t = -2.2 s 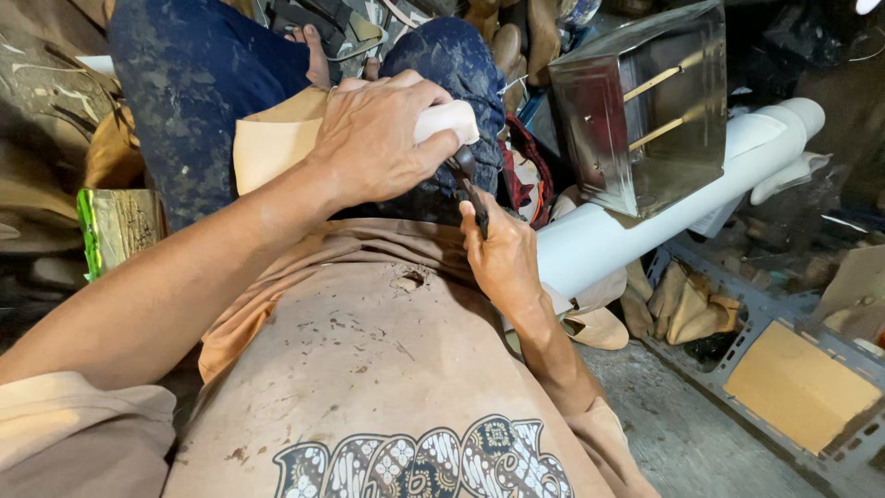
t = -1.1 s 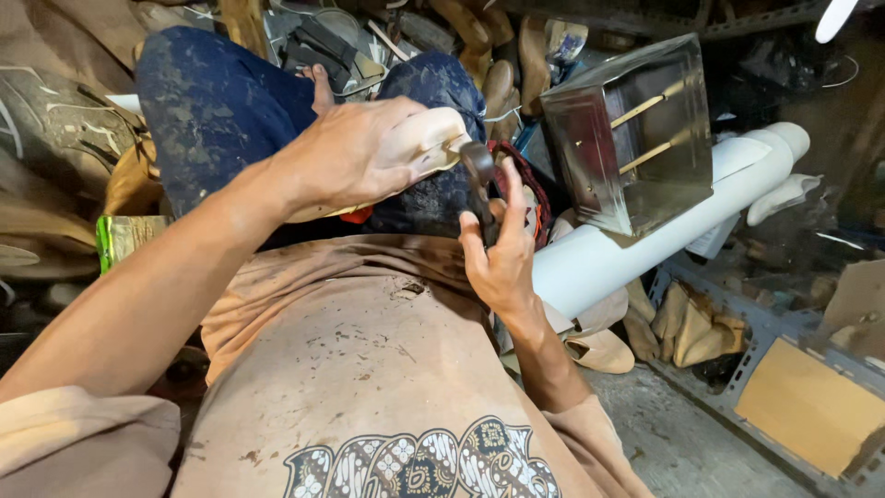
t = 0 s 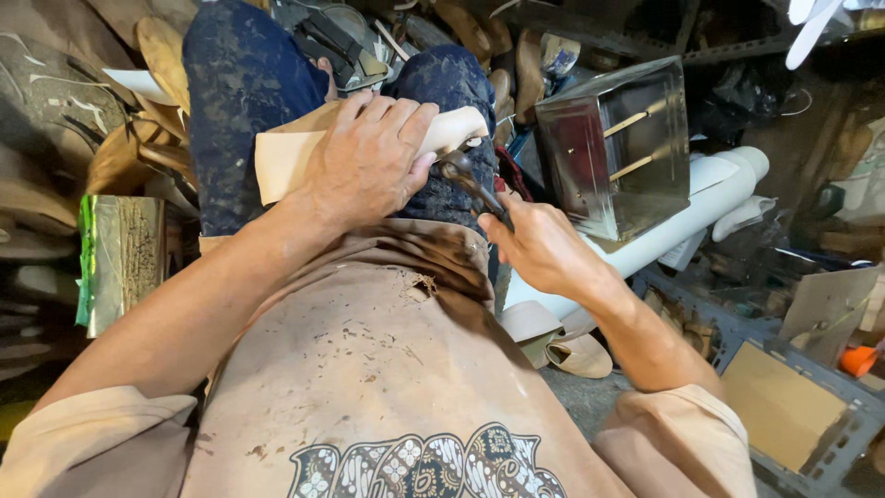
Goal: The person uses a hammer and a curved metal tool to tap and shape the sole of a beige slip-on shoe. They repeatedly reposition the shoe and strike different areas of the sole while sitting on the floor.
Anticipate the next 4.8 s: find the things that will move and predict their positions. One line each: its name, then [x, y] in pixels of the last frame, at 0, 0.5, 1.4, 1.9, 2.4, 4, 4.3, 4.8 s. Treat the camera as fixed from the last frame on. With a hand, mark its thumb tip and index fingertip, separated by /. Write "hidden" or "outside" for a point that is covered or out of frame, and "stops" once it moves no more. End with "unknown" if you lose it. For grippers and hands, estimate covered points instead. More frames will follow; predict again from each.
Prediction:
beige slip-on shoe on a wooden last: [362, 149] [363, 148] [368, 150] [371, 152] [377, 147] [376, 157] [392, 151] [386, 163]
dark metal lasting pincers: [473, 187] [484, 172] [486, 176] [490, 176] [485, 180] [462, 288] stops
cobbler's hammer with wooden handle: hidden hidden hidden hidden hidden hidden [616, 83] [509, 149]
left hand: [431, 160]/[430, 111] [435, 156]/[440, 106] [435, 160]/[444, 114] [448, 155]/[445, 122] [448, 156]/[448, 123] [461, 127]/[439, 112] [435, 156]/[456, 105] [433, 155]/[450, 105]
right hand: [484, 218]/[497, 228] [501, 202]/[496, 161] [514, 201]/[506, 172] [503, 199]/[513, 195] [491, 195]/[499, 184] outside [598, 110]/[578, 121] [489, 164]/[492, 149]

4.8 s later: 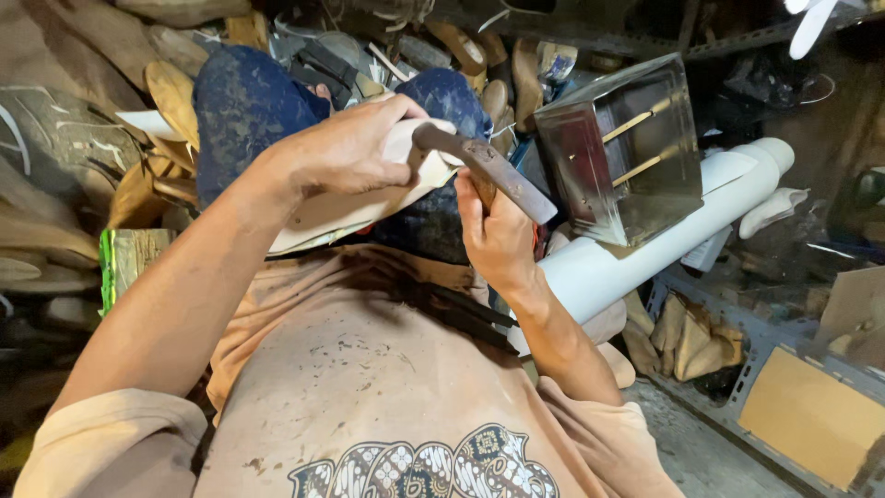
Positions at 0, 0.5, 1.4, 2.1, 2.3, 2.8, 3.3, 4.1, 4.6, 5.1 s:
beige slip-on shoe on a wooden last: [362, 191] [359, 195] [347, 183] [350, 189] [394, 217] [371, 156] [382, 159] [324, 127] [323, 137] [338, 155]
dark metal lasting pincers: [456, 310] [456, 310] [456, 310] [456, 310] [456, 310] [456, 310] [456, 310] [456, 310] [441, 304] [496, 297]
cobbler's hammer with wooden handle: [484, 169] [465, 185] [501, 214] [548, 202] [613, 214] [589, 210] [591, 126] outside stops
left hand: [409, 180]/[425, 128] [409, 197]/[416, 135] [444, 191]/[401, 158] [442, 192]/[413, 168] [393, 257]/[381, 197] [364, 202]/[346, 164] [388, 255]/[373, 233] [263, 104]/[337, 76] [237, 117]/[340, 91] [267, 131]/[362, 116]
right hand: [464, 186]/[468, 170] [447, 192]/[450, 185] [481, 223]/[486, 202] [512, 210]/[506, 200] [580, 221]/[566, 220] [563, 222]/[553, 218] [562, 126]/[559, 128] outside [461, 301]/[474, 295] [500, 294]/[467, 283]

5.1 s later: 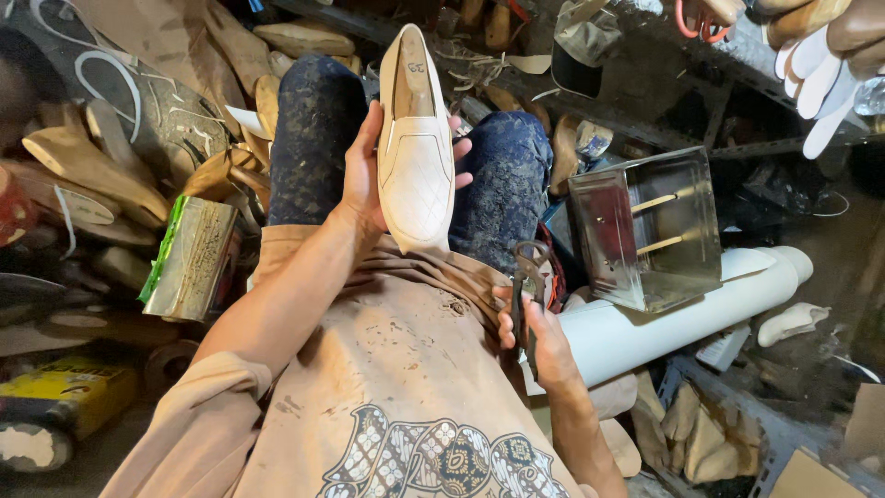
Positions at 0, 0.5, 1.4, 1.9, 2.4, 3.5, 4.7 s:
beige slip-on shoe on a wooden last: [415, 145] [436, 179] [447, 162] [455, 110] [479, 152] [483, 134] [464, 110]
dark metal lasting pincers: [526, 297] [539, 105] [552, 125] [485, 220] [521, 275] [514, 267] [481, 224]
left hand: [372, 106]/[446, 113] [409, 165]/[410, 155] [460, 145]/[458, 106] [462, 145]/[448, 89] [464, 221]/[471, 188] [470, 201]/[486, 169] [460, 157]/[465, 111]
right hand: [527, 301]/[496, 290] [473, 145]/[502, 129] [512, 165]/[510, 150] [486, 266]/[444, 243] [529, 312]/[484, 331] [509, 299]/[491, 319] [474, 256]/[467, 274]

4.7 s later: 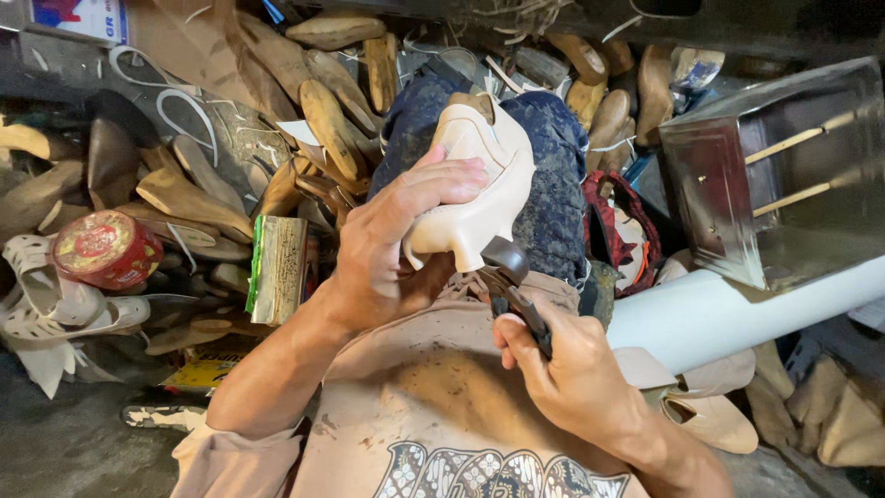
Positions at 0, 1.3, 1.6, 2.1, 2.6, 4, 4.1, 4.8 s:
beige slip-on shoe on a wooden last: [470, 183] [440, 178] [427, 159] [436, 147] [432, 151] [465, 181] [472, 191] [451, 165]
dark metal lasting pincers: [512, 293] [470, 271] [468, 256] [515, 234] [482, 248] [497, 271] [509, 283] [492, 241]
left hand: [469, 244]/[468, 191] [433, 240]/[423, 189] [406, 180]/[393, 131] [407, 163]/[409, 100] [394, 186]/[395, 126] [430, 240]/[433, 191] [440, 259]/[445, 210] [414, 219]/[414, 163]
right hand: [509, 323]/[505, 337] [465, 284]/[465, 269] [471, 282]/[462, 250] [493, 253]/[518, 207] [480, 273]/[485, 267] [502, 302]/[489, 260] [516, 311]/[522, 310] [502, 256]/[505, 235]

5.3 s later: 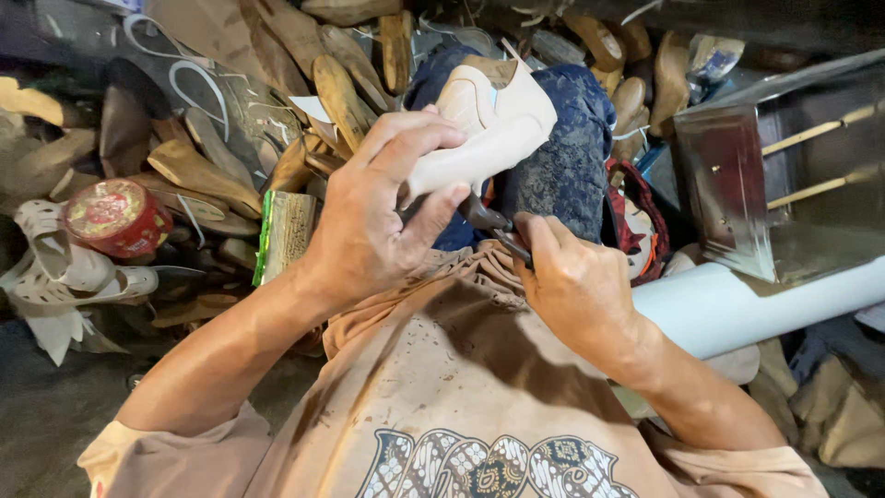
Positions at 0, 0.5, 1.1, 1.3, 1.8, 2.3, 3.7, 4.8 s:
beige slip-on shoe on a wooden last: [477, 127] [477, 119] [482, 109] [479, 116] [479, 125] [470, 104] [483, 100] [485, 137]
dark metal lasting pincers: [501, 232] [484, 214] [484, 245] [485, 229] [507, 214] [502, 196] [506, 185] [483, 225]
left hand: [458, 190]/[456, 139] [439, 156]/[431, 105] [437, 148]/[433, 99] [437, 157]/[433, 106] [443, 172]/[442, 121] [436, 136]/[433, 89] [451, 135]/[447, 86] [457, 187]/[451, 137]
right hand: [521, 259]/[524, 227] [493, 242]/[479, 199] [498, 269]/[502, 244] [504, 258]/[488, 205] [515, 234]/[519, 208] [511, 193]/[507, 178] [508, 196]/[514, 181] [482, 237]/[496, 237]

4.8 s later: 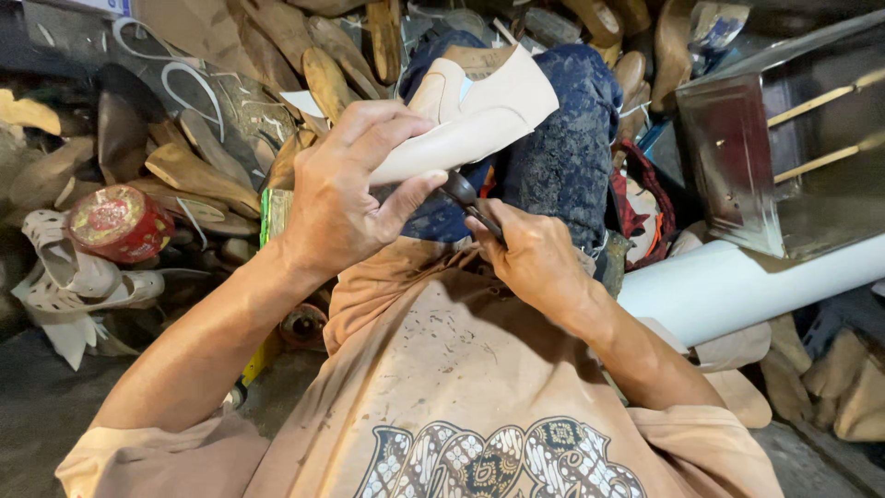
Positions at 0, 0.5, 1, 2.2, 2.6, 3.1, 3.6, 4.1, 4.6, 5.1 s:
beige slip-on shoe on a wooden last: [463, 119] [472, 126] [487, 156] [482, 162] [479, 144] [472, 151] [433, 183] [479, 152] [491, 127] [484, 132]
dark metal lasting pincers: [474, 210] [557, 282] stops
cobbler's hammer with wooden handle: hidden hidden hidden [525, 173] [549, 175] [523, 161] [669, 174] [696, 201] [672, 219] [624, 116]
left hand: [438, 172]/[428, 121] [442, 140]/[428, 109] [469, 138]/[461, 121] [455, 171]/[466, 126] [458, 164]/[466, 122] [450, 164]/[458, 122] [416, 197]/[375, 90] [587, 199]/[534, 75] [510, 177]/[494, 126] [511, 171]/[499, 135]
right hand: [472, 223]/[488, 222] [599, 238]/[607, 183] unknown

